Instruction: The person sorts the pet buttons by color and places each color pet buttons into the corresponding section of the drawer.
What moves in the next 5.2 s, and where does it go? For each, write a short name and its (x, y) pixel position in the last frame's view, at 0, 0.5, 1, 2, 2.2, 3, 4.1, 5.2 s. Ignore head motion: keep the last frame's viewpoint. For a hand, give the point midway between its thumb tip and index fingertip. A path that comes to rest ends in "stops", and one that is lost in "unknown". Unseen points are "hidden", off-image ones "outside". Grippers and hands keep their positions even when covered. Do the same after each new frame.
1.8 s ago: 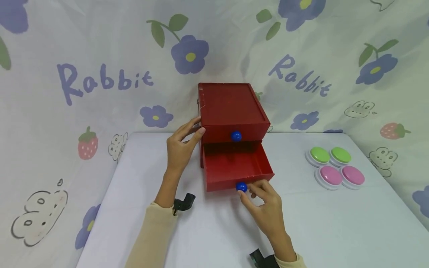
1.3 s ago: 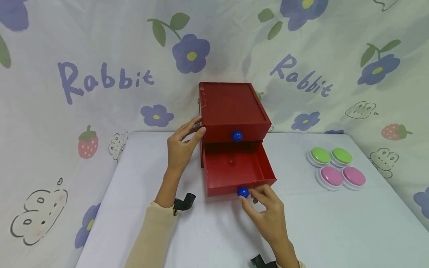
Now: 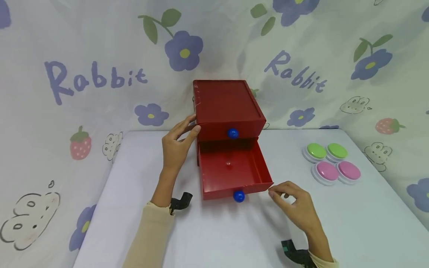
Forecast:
pink pet button: (326, 173) (326, 173) (327, 172) (320, 156) (319, 154) (307, 151) (291, 151) (265, 155)
right hand: (264, 192) (311, 171) (326, 173) (316, 159) (315, 156) (303, 156) (288, 156) (262, 159)

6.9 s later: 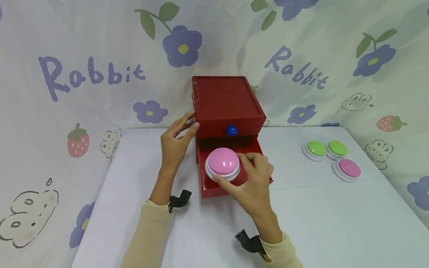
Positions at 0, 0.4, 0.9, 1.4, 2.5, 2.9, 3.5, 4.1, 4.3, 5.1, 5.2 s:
pink pet button: (223, 165) (218, 175) stops
pink pet button: (347, 170) (347, 170) (347, 170) (347, 170) (347, 170) (351, 167) (350, 168) (352, 167) (350, 167) (339, 162) (338, 161)
right hand: (218, 168) (228, 164) (258, 157) (285, 157) (333, 160) (345, 164) (349, 173) (350, 172) (347, 171) (333, 165) (332, 164)

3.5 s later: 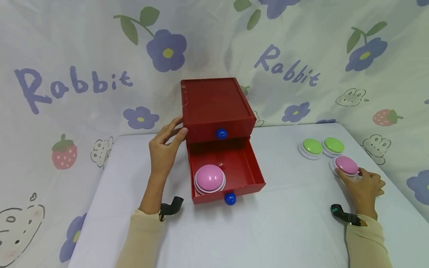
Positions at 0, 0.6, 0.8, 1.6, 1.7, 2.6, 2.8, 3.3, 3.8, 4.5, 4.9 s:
pink pet button: (345, 167) (346, 166) (344, 166) (331, 161) (330, 160) (327, 160) (324, 158) (315, 150) (306, 150) (285, 151) (272, 155)
right hand: (346, 171) (347, 170) (344, 169) (329, 163) (328, 163) (324, 162) (320, 160) (312, 152) (303, 152) (284, 154) (271, 156)

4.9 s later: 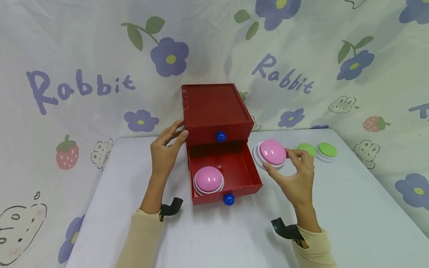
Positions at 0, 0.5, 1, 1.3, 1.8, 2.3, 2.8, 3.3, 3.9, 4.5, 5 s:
red drawer with blue knob: (225, 178) (225, 178) (225, 178) (225, 178) (225, 178) (225, 178) (225, 178) (224, 176) (223, 171) (221, 168) (221, 167)
pink pet button: (270, 155) (256, 157) (244, 160) (239, 161) (232, 169) (234, 164) stops
right hand: (269, 158) (255, 161) (242, 165) (237, 166) (237, 169) (229, 203) (224, 207) (222, 202) (220, 193) (218, 186) (217, 185)

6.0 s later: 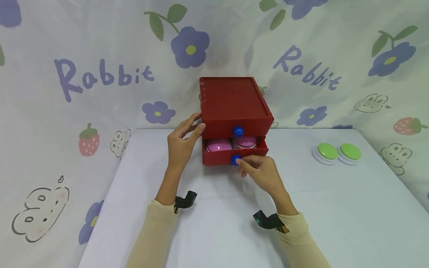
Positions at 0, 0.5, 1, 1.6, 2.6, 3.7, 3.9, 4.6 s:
red drawer with blue knob: hidden (227, 159) (227, 159) (228, 158) (231, 164) (232, 176) (232, 178) (232, 183)
right hand: (230, 165) (229, 157) (228, 151) (224, 166) (225, 178) (227, 201) (229, 205) (230, 215)

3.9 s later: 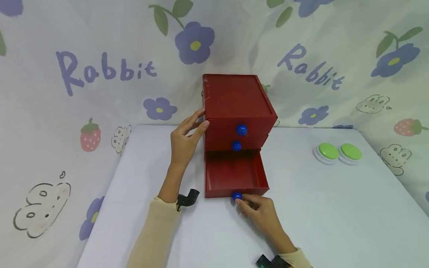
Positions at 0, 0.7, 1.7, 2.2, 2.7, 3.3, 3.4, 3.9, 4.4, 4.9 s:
red drawer with blue knob: (235, 176) (235, 181) (241, 183) stops
green pet button: (326, 153) (326, 153) (326, 153) (326, 153) (328, 154) (328, 153) (327, 153) (308, 156) (290, 159) (272, 164)
right hand: (231, 203) (232, 213) (290, 187) (323, 160) (325, 156) (326, 154) (323, 154) (304, 158) (285, 161) (267, 166)

